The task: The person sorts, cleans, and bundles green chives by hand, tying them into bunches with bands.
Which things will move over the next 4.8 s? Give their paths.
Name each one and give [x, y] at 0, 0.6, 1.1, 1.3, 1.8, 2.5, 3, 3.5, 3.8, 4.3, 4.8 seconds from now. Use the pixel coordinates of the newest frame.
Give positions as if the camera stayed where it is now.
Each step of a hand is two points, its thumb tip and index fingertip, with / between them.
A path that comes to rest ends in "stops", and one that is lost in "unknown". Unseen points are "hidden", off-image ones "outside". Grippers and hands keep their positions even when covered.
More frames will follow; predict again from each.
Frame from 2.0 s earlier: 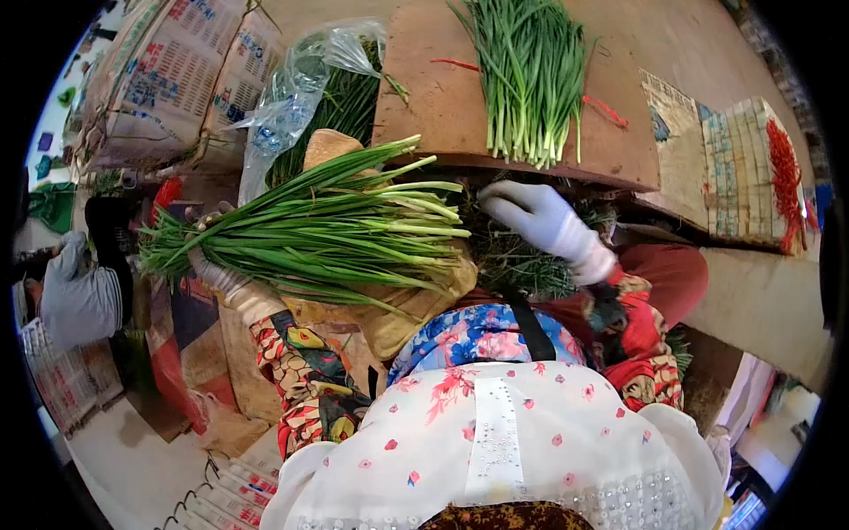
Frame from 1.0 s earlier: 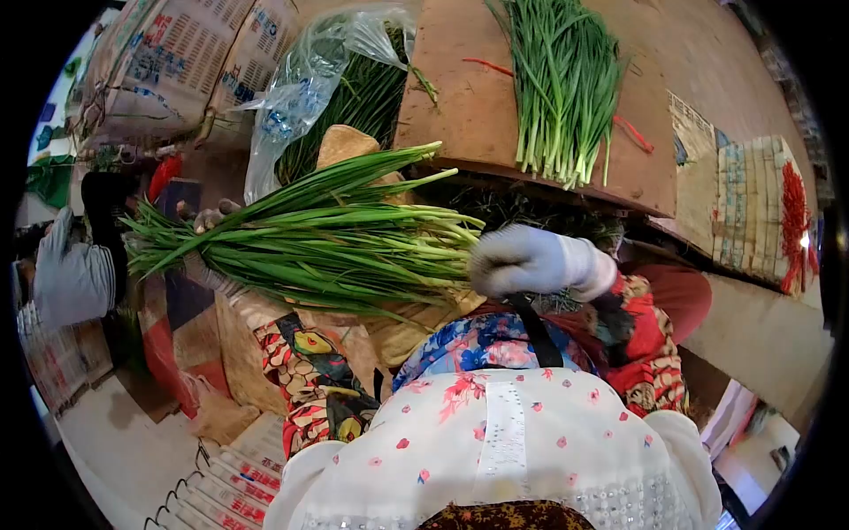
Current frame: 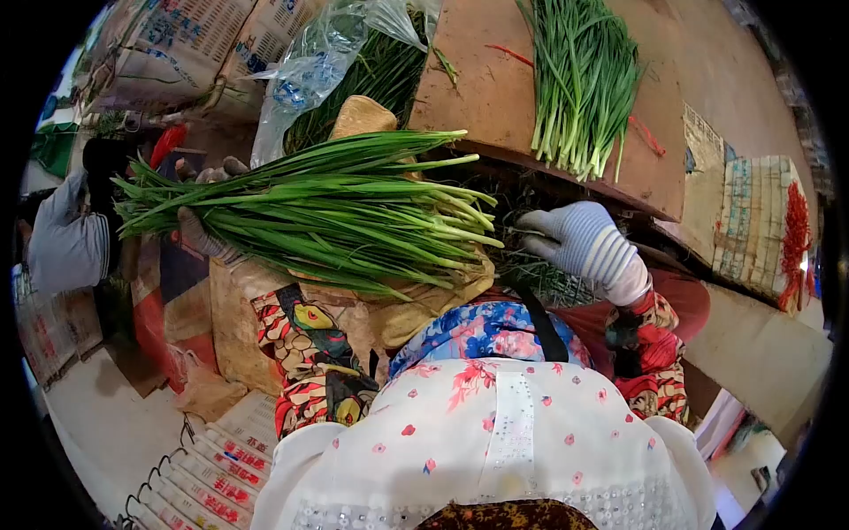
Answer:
bunch of green chives: [316, 212] [322, 218] [330, 205] [329, 212] [337, 209] [351, 210] [304, 227] [332, 220] [338, 217] [336, 201] [335, 191]
long chive stalk: hidden hidden hidden hidden [511, 210] [657, 200] [130, 50] [506, 61] [667, 158] hidden hidden
left hand: [183, 215]/[193, 176] [198, 201]/[208, 164] [208, 200]/[218, 166] [207, 207]/[217, 170] [192, 210]/[203, 183] [203, 225]/[224, 207] [193, 226]/[198, 213] [193, 231]/[210, 230] [198, 216]/[212, 217] [183, 208]/[202, 196] [176, 206]/[198, 198]
right hand: [535, 241]/[535, 227] [383, 187]/[379, 168] [482, 224]/[472, 216] [422, 202]/[417, 192] [610, 176]/[565, 145] [805, 191]/[798, 180] unknown

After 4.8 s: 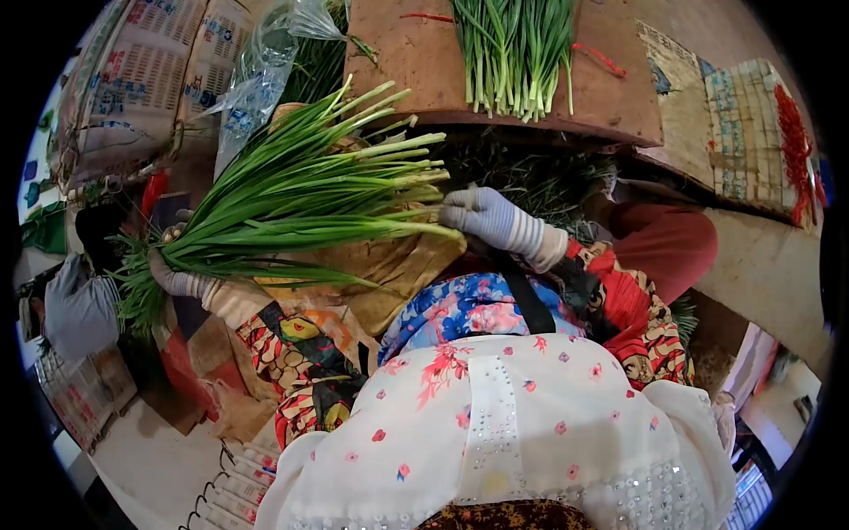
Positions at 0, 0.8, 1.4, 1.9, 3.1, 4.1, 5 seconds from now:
bunch of green chives: [285, 199] [296, 201] [317, 193] [315, 200] [274, 209] [291, 212] [290, 208]
left hand: [151, 251]/[164, 240] [168, 257]/[179, 245] [183, 250]/[193, 234] [186, 244]/[197, 233] [151, 251]/[166, 240] [169, 264]/[177, 255] [185, 225]/[194, 217]
right hand: [441, 217]/[445, 229] [408, 192]/[395, 183] [450, 222]/[430, 200] [460, 184]/[460, 174] [543, 173]/[531, 154] [385, 139]/[376, 141] [352, 166]/[338, 133]

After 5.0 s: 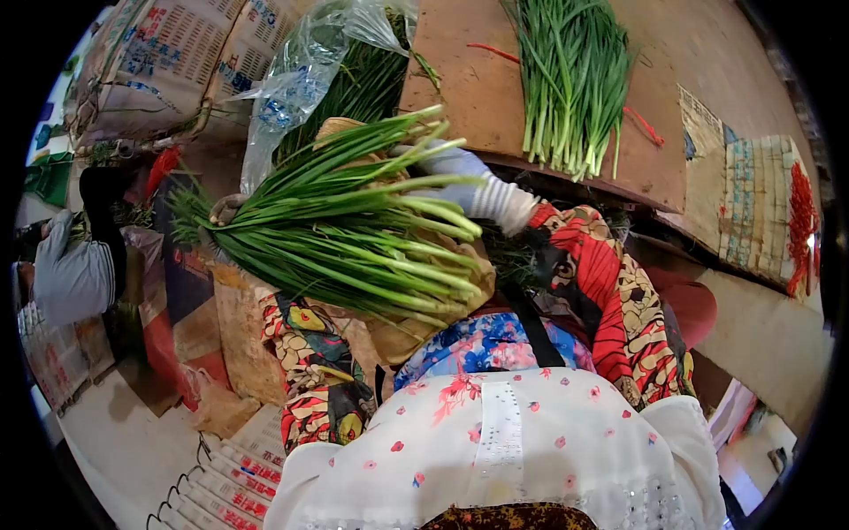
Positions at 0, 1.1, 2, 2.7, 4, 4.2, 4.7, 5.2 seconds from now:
bunch of green chives: [329, 223] [326, 229] [317, 247] [309, 237] [293, 236] [289, 240] [315, 241] [318, 240]
wilted chive stalk: hidden hidden hidden hidden hidden hidden [433, 270] [537, 222]
left hand: [212, 220]/[222, 213] [203, 235]/[208, 226] [187, 251]/[193, 245] [182, 245]/[185, 237] [172, 273]/[171, 260] [168, 278]/[169, 265] [176, 269]/[176, 253] [184, 270]/[180, 247]
right hand: [407, 195]/[396, 157] [433, 150]/[421, 137] [457, 184]/[442, 184] [407, 269]/[373, 261] [362, 259]/[368, 253] [360, 253]/[366, 246] [485, 297]/[479, 292] [608, 263]/[606, 260]

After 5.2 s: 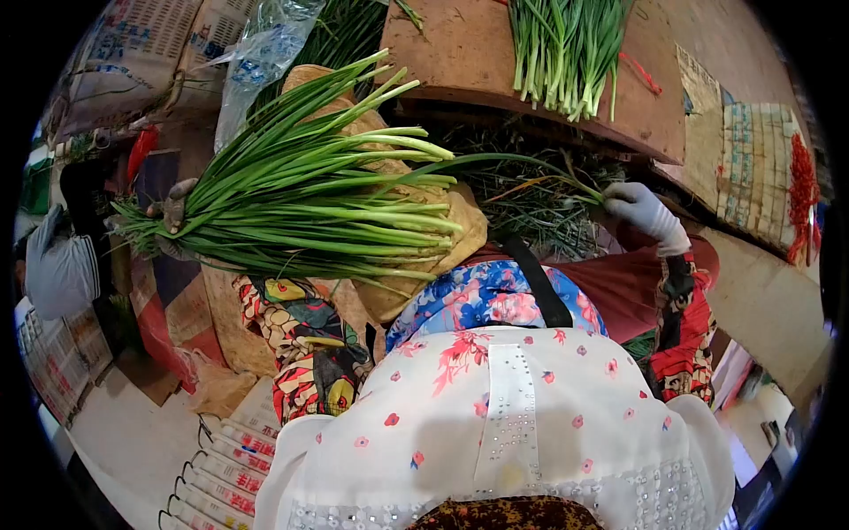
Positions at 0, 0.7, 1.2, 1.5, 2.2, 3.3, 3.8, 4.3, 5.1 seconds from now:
bunch of green chives: [295, 192] [295, 191] [294, 190] [296, 193] [305, 188] [265, 178] [604, 7] [305, 149] [263, 211]
left hand: [155, 240]/[150, 216] [163, 228]/[158, 206] [165, 230]/[159, 203] [166, 240]/[156, 207] [168, 233]/[167, 205] [95, 175]/[121, 121] unknown
right hand: [608, 209]/[605, 206] [486, 167]/[483, 162] [424, 206]/[409, 179] [443, 184]/[442, 169] [410, 198]/[403, 175] [518, 207]/[535, 104] outside [586, 68]/[557, 39] [393, 175]/[383, 179]

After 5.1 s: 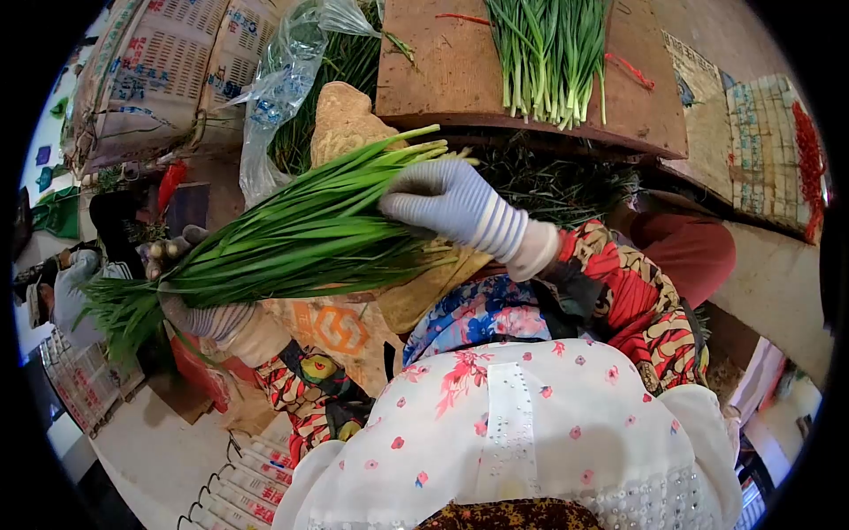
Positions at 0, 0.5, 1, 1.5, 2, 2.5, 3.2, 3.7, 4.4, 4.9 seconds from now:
bunch of green chives: [281, 238] [287, 238] [299, 207] [293, 206] [293, 212] [293, 207] [282, 218] [306, 208] [297, 210] [298, 216]
left hand: [165, 283]/[158, 269] [163, 283]/[155, 265] [172, 254]/[184, 238] [168, 251]/[178, 236] [169, 253]/[176, 240] [167, 245]/[175, 229] [171, 245]/[179, 233] [179, 229]/[184, 224] [173, 239]/[188, 226] [171, 246]/[179, 234]
right hand: [385, 202]/[380, 206] [575, 223]/[558, 219] [475, 162]/[473, 181] [423, 172]/[419, 182] [479, 195]/[481, 183] [383, 401]/[370, 391] [387, 204]/[377, 199] [515, 235]/[506, 221] [412, 149]/[397, 126] [548, 336]/[536, 310]

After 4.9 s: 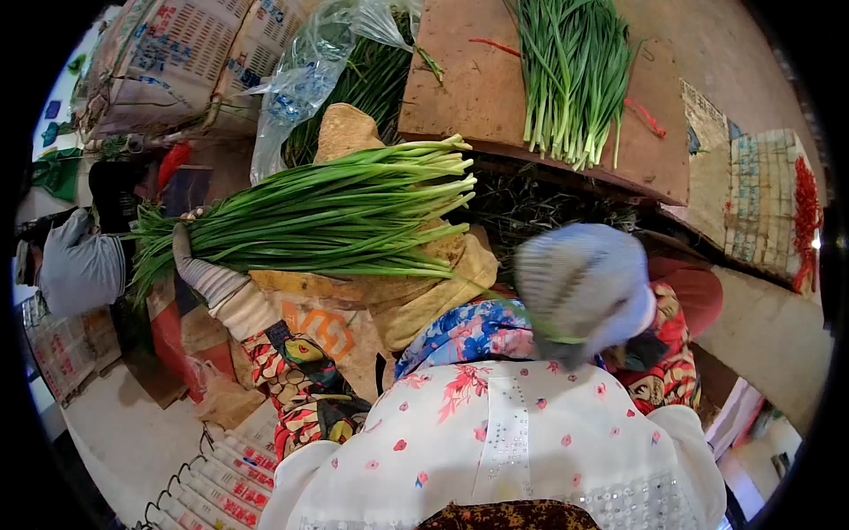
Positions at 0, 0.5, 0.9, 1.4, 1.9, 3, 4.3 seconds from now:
bunch of green chives: [308, 219] [314, 225] [316, 234] [301, 228] [301, 197] [278, 198] [659, 273]
left hand: [175, 229]/[185, 218] [178, 236]/[184, 226] [178, 243]/[182, 238] [175, 247]/[184, 231] [166, 188]/[190, 165] [184, 196]/[198, 186] [454, 157]/[443, 146]
right hand: [560, 363]/[553, 340] [554, 225]/[550, 200] [468, 185]/[471, 176] [504, 243]/[494, 214] [455, 231]/[426, 137] [436, 206]/[420, 140] [780, 290]/[752, 238]

